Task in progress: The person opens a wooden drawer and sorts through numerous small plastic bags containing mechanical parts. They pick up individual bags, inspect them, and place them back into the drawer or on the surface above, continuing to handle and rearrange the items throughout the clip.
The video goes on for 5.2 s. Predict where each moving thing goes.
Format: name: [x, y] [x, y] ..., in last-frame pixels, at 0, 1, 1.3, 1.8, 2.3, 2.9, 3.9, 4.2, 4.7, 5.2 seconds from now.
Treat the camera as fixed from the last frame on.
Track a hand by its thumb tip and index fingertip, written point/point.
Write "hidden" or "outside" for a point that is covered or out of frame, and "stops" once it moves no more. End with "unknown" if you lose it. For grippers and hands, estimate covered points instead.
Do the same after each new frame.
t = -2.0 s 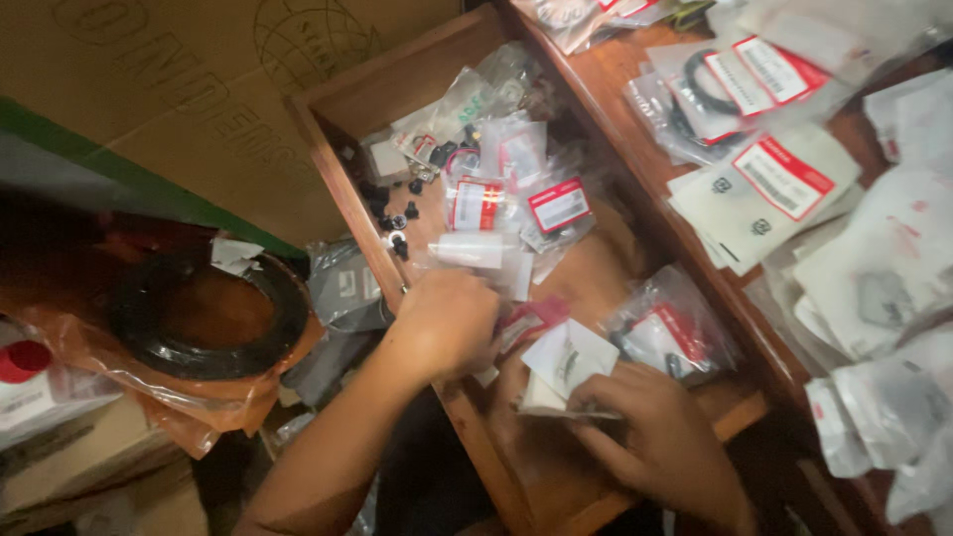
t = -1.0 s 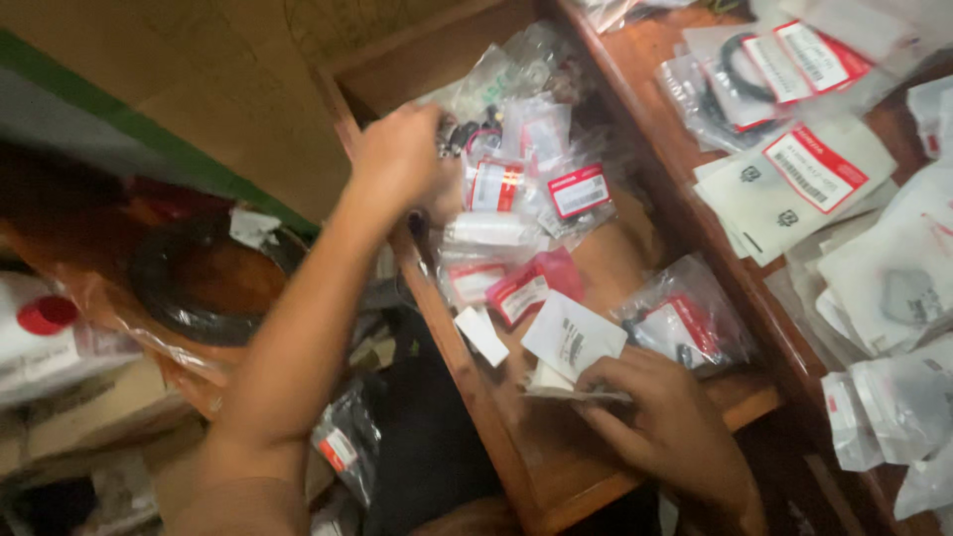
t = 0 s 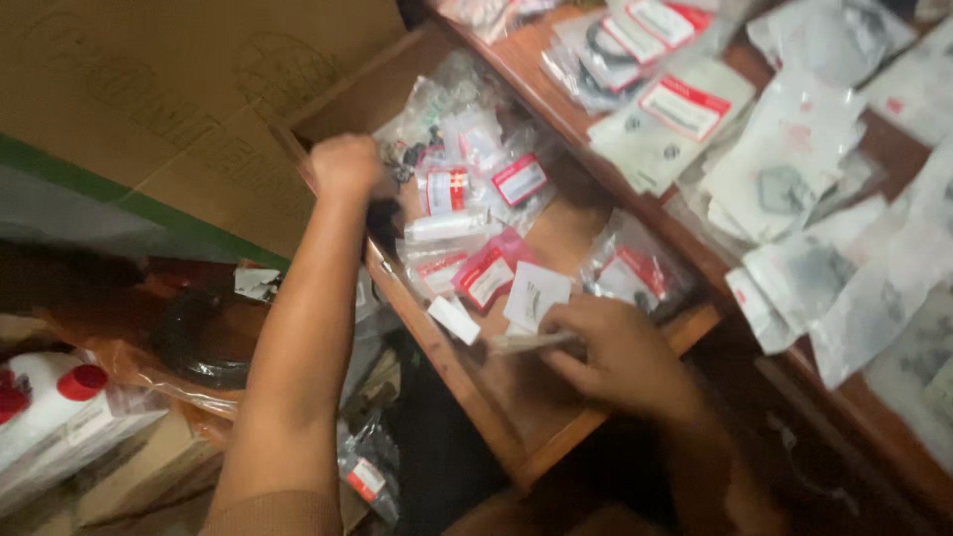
clear Honda gasket bag with red label: hidden [473, 210] [481, 204] [491, 205] [513, 191] [508, 175] [526, 169] [554, 169] [756, 114] [816, 87]
bunch of small white parts packets: [535, 310] [522, 324] [523, 310] [524, 307] [526, 310] [524, 309] [537, 312] [551, 316] [564, 327] [567, 318]
left hand: [376, 181]/[365, 163] [470, 175]/[461, 154] [476, 178]/[467, 163] [480, 181]/[471, 162] [484, 187]/[473, 184] [491, 210]/[494, 136] [500, 222]/[495, 127] [505, 218]/[503, 120] [611, 183]/[671, 53] [647, 184]/[708, 48]
right hand: [545, 357]/[549, 335] [549, 365]/[551, 344] [540, 355]/[545, 335] [537, 352]/[542, 330] [541, 351]/[545, 331] [539, 351]/[541, 329] [555, 353]/[553, 333] [565, 353]/[568, 337] [583, 361]/[585, 342] [588, 353]/[591, 339]

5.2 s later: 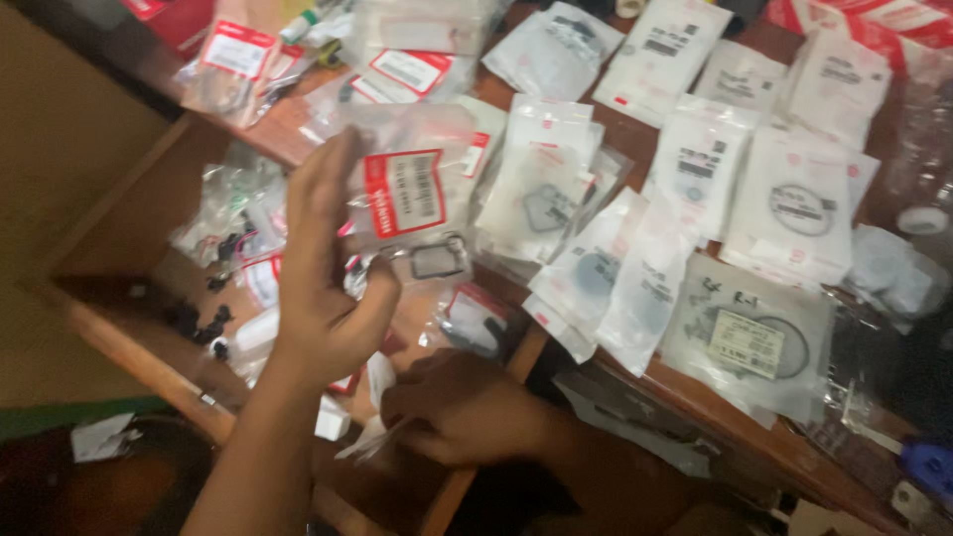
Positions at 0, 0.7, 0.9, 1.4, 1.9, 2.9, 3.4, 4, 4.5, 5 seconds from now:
clear Honda gasket bag with red label: [408, 194] [409, 189] [405, 192] [405, 196] [404, 212] [412, 270] [413, 245] [357, 173] [425, 189] [574, 196]
bunch of small white parts packets: [374, 412] [382, 407] [380, 408] [378, 410] [364, 418] [357, 432] [366, 417] [375, 422] [402, 427] [408, 432]
left hand: [368, 278]/[340, 153] [373, 281]/[350, 149] [370, 286]/[342, 153] [373, 290]/[342, 157] [368, 292]/[338, 159] [372, 318]/[401, 209] [374, 291]/[384, 190] [327, 227]/[305, 158] [425, 203]/[358, 91] [572, 181]/[612, 155]
right hand: [405, 442]/[405, 425] [412, 435]/[409, 417] [411, 438]/[406, 419] [405, 439]/[403, 420] [391, 438]/[394, 422] [387, 446]/[388, 426] [396, 443]/[397, 422] [410, 450]/[400, 428] [435, 450]/[412, 432] [435, 448]/[423, 433]

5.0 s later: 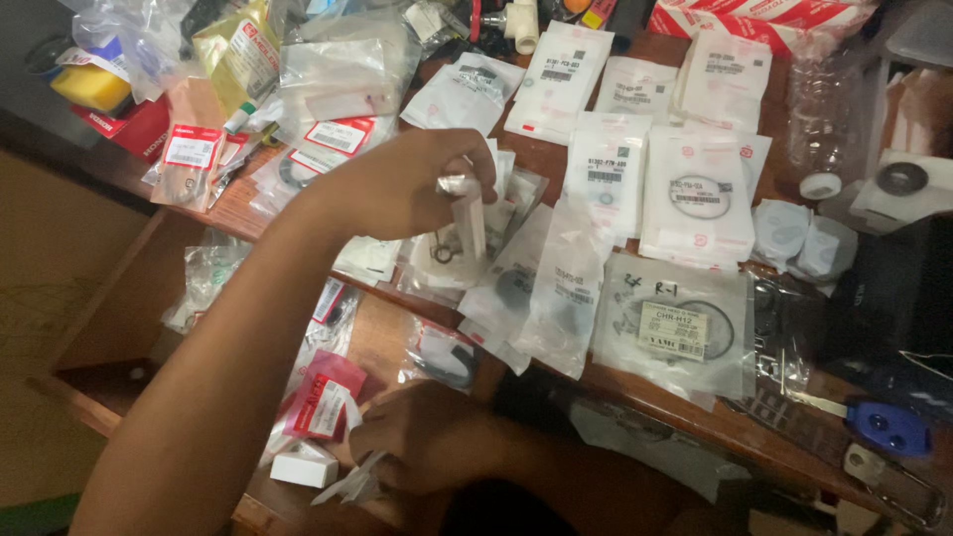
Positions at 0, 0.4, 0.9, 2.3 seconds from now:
clear Honda gasket bag with red label: [460, 223] [460, 209] [445, 238] [447, 236]
left hand: [456, 211]/[484, 182] [439, 189]/[470, 141] [439, 265]/[455, 230] [442, 277]/[451, 233]

